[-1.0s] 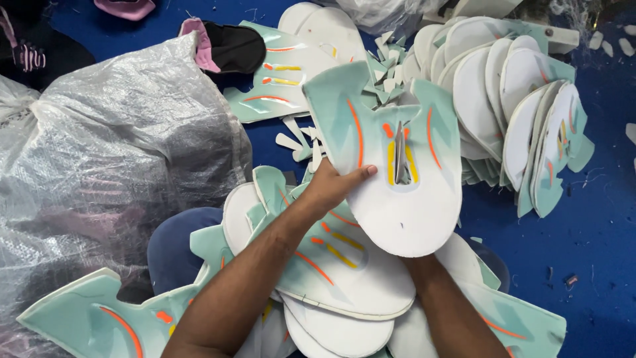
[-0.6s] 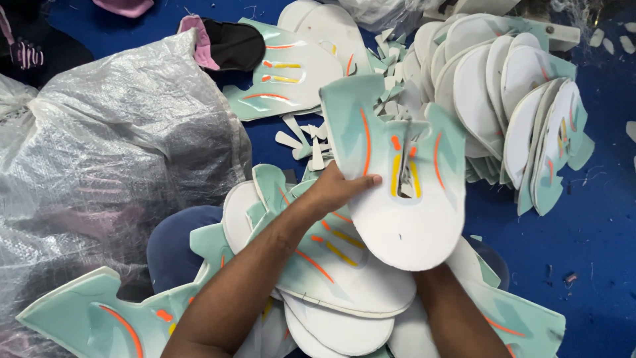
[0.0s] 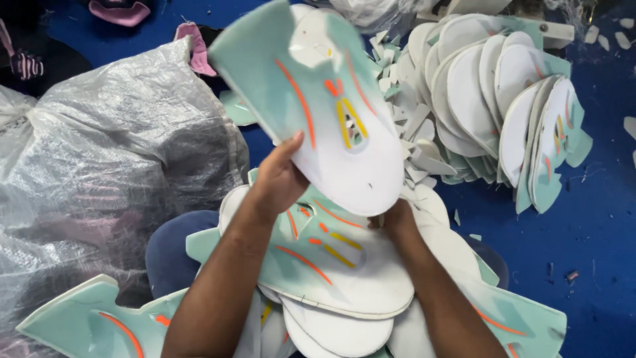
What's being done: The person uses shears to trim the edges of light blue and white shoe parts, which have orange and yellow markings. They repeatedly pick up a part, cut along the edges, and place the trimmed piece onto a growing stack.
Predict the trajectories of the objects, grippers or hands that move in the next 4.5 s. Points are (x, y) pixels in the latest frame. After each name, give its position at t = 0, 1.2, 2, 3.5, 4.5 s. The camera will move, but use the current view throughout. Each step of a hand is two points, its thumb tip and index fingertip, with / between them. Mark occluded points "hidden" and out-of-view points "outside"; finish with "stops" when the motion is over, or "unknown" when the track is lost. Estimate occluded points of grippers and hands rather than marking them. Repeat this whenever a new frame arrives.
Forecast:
metal shears with brass handles: hidden (393, 179) (529, 193) (397, 171) (471, 182)
light blue and white shoe upper: (331, 119) (350, 146) (562, 118) (547, 164) (547, 164)
light blue and white shoe upper: (282, 78) (282, 78) (282, 78) (299, 75) (396, 167)
left hand: (302, 135)/(329, 130) (352, 157)/(368, 163) (374, 163)/(379, 145) (291, 94)/(296, 97) (379, 223)/(375, 159)
right hand: (377, 199)/(373, 195) (371, 203)/(373, 211) (531, 194)/(515, 184) (387, 189)/(385, 193) (426, 198)/(424, 179)

